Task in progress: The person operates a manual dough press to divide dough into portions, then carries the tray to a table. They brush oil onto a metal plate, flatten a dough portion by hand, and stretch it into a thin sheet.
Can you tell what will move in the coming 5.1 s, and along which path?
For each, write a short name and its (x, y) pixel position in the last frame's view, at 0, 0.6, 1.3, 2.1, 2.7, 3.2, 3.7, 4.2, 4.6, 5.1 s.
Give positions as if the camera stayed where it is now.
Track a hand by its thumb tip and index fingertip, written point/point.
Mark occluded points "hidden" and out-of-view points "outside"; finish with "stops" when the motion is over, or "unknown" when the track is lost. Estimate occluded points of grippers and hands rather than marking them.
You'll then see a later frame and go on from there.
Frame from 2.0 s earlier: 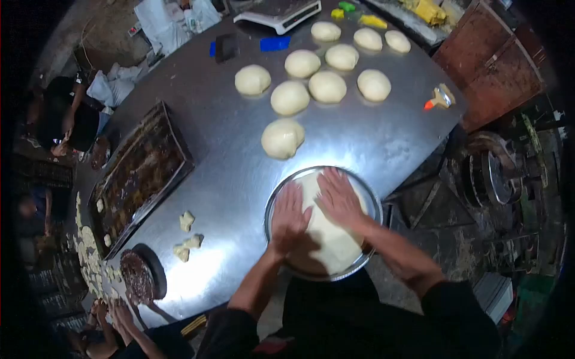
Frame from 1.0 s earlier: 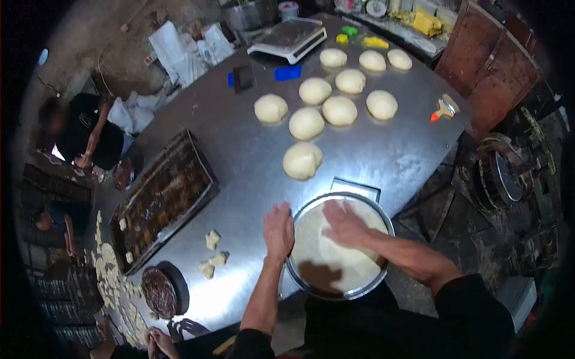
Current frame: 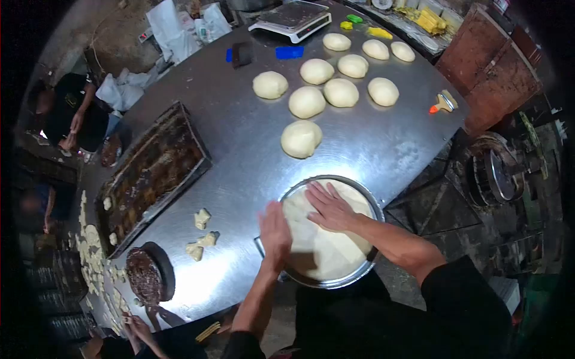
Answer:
round metal pan with handle: (327, 232) (324, 237) (330, 229) (339, 224) (328, 221) (329, 218) (331, 224) (330, 229) (329, 228) (328, 217)
flat round sheet of dough: (327, 232) (325, 236) (331, 230) (338, 224) (328, 223) (329, 218) (332, 223) (331, 228) (331, 228) (330, 214)
left hand: (286, 220)/(278, 205) (316, 218)/(305, 195) (316, 214)/(310, 192) (283, 214)/(282, 206) (315, 206)/(311, 186) (306, 186)/(303, 175) (302, 214)/(297, 196) (316, 215)/(306, 194) (317, 217)/(301, 199) (284, 247)/(265, 234)
right hand: (312, 214)/(310, 192) (333, 222)/(336, 194) (327, 209)/(329, 183) (298, 220)/(298, 196) (317, 204)/(316, 186) (322, 194)/(322, 173) (325, 204)/(326, 182) (330, 207)/(332, 185) (333, 207)/(336, 181) (311, 231)/(301, 210)

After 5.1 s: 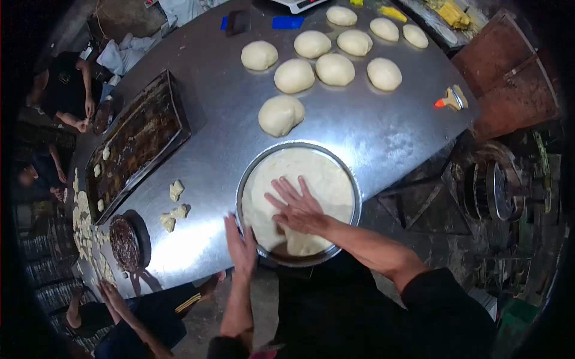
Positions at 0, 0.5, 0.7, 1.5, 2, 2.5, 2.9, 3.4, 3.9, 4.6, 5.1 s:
round metal pan with handle: (298, 204) (294, 214) (310, 225) (450, 234) (472, 199) (482, 198) stops
flat round sheet of dough: (298, 202) (293, 216) (310, 225) (451, 233) (467, 200) hidden hidden hidden hidden hidden hidden
long metal press lever: hidden hidden hidden (551, 137) (551, 137) hidden hidden hidden hidden (482, 226) (479, 219)
left hand: (247, 229)/(230, 214) (270, 266)/(250, 256) (296, 287)/(294, 271) (423, 254)/(427, 243) (456, 204)/(450, 199) (545, 154)/(540, 149) unknown
right hand: (276, 217)/(268, 193) (348, 206)/(361, 185) (361, 230)/(361, 225) (457, 260)/(451, 255) unknown

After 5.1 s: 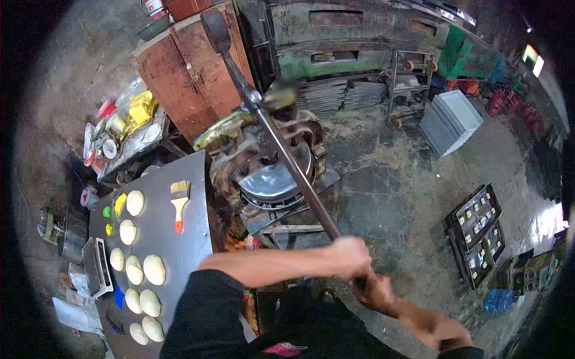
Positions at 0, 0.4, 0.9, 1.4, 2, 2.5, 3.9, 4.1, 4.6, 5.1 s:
round metal pan with handle: (277, 188) (277, 188) (277, 188) (277, 188) (277, 188) (277, 188) (437, 310) (431, 314) (418, 333) hidden
flat round sheet of dough: hidden hidden hidden hidden hidden hidden (437, 315) (429, 316) (410, 336) hidden
long metal press lever: (305, 187) (308, 200) (297, 201) (306, 195) (320, 41) (225, 55) hidden hidden hidden hidden
left hand: (352, 270)/(350, 269) (233, 119)/(226, 105) (348, 273)/(345, 270) (347, 267)/(343, 264) (369, 62)/(361, 30) outside (461, 264)/(454, 269) (456, 261)/(452, 273) (442, 315)/(424, 332) outside
right hand: (350, 292)/(360, 277) (355, 290)/(371, 283) (346, 286)/(355, 274) (346, 279)/(353, 266) (535, 154)/(450, 246) (305, 213)/(302, 224) outside (406, 357)/(404, 356) (356, 343)/(361, 353) unknown

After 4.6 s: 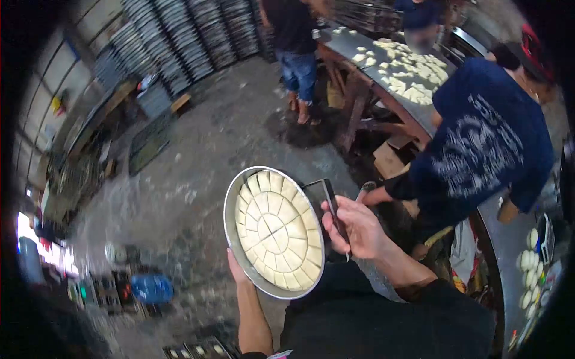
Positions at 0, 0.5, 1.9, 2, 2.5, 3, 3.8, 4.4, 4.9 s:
round metal pan with handle: (274, 232) (332, 92) (450, 64) (456, 68) (469, 92) (469, 96) (464, 90) (467, 81) (467, 84)
flat round sheet of dough: (278, 231) hidden hidden hidden hidden hidden hidden (464, 83) (464, 83)
strip of cut dough pieces: hidden hidden hidden hidden hidden hidden hidden (472, 109) (431, 102)
left hand: (233, 251)/(247, 237) (332, 121)/(329, 111) (450, 68)/(450, 66) (458, 71)/(457, 69) (462, 91)/(464, 93) (459, 96)/(461, 99) (472, 101)/(474, 99) (469, 104)/(471, 102) (436, 90)/(439, 91)
right hand: (350, 215)/(338, 208) (327, 97)/(330, 98) (449, 62)/(450, 63) (456, 66)/(457, 67) (461, 89)/(463, 90) (459, 92)/(461, 93) (464, 82)/(466, 82) stops

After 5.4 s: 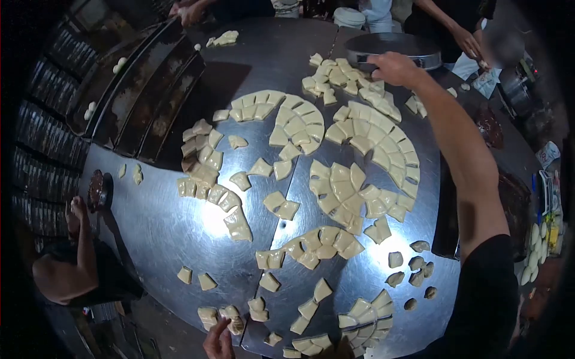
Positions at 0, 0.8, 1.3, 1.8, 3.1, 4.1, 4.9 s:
round metal pan with handle: (393, 51) (316, 2) (102, 253) (211, 341) outside outside (497, 330)
small clump of cut dough pieces: hidden (367, 48) (259, 303) outside hidden hidden hidden
left hand: (228, 331)/(225, 320) (242, 343)/(243, 332) (239, 301)/(210, 260) outside outside outside (500, 347)/(503, 338)
right hand: (376, 74)/(370, 61) outside unknown

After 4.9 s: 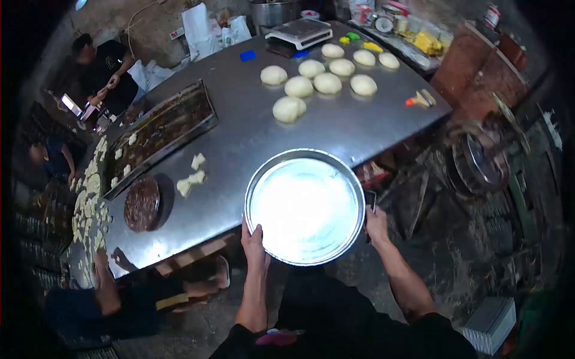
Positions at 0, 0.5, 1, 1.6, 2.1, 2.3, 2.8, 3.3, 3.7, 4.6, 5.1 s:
round metal pan with handle: (305, 207) (268, 185) (262, 193) (275, 162) (277, 160) (268, 167) (265, 169) (271, 142) stops
brush with orange-tipped handle: (420, 100) (420, 100) (393, 71) (270, 180) (268, 126) (276, 177) (289, 100) (332, 76) (396, 109) (386, 121) (386, 121)
large dough ball: (289, 109) (289, 109) (289, 109) (289, 109) (289, 109) (289, 109) (289, 109) (289, 109) (295, 111) (386, 56) (386, 56)
dough ball: (298, 87) (298, 87) (298, 87) (298, 87) (298, 87) (298, 87) (298, 87) (298, 87) (298, 87) (308, 82) (398, 63)
left hand: (262, 227)/(251, 211) (231, 200)/(221, 195) (228, 197)/(220, 195) (233, 177)/(226, 174) (231, 172)/(227, 169) (223, 179)/(219, 175) (220, 178)/(216, 176) (248, 122)/(238, 117) (298, 101)/(292, 101) (304, 75)/(299, 77) (351, 47)/(347, 42)
right hand: (368, 206)/(364, 214) (390, 123)/(391, 124) (393, 70)/(393, 68) (273, 166)/(269, 167) (268, 129)/(268, 128) (275, 162)/(274, 162) (290, 95)/(287, 93) (335, 72)/(334, 68) (393, 103)/(392, 98) (372, 72)/(372, 69) (407, 58)/(404, 60)

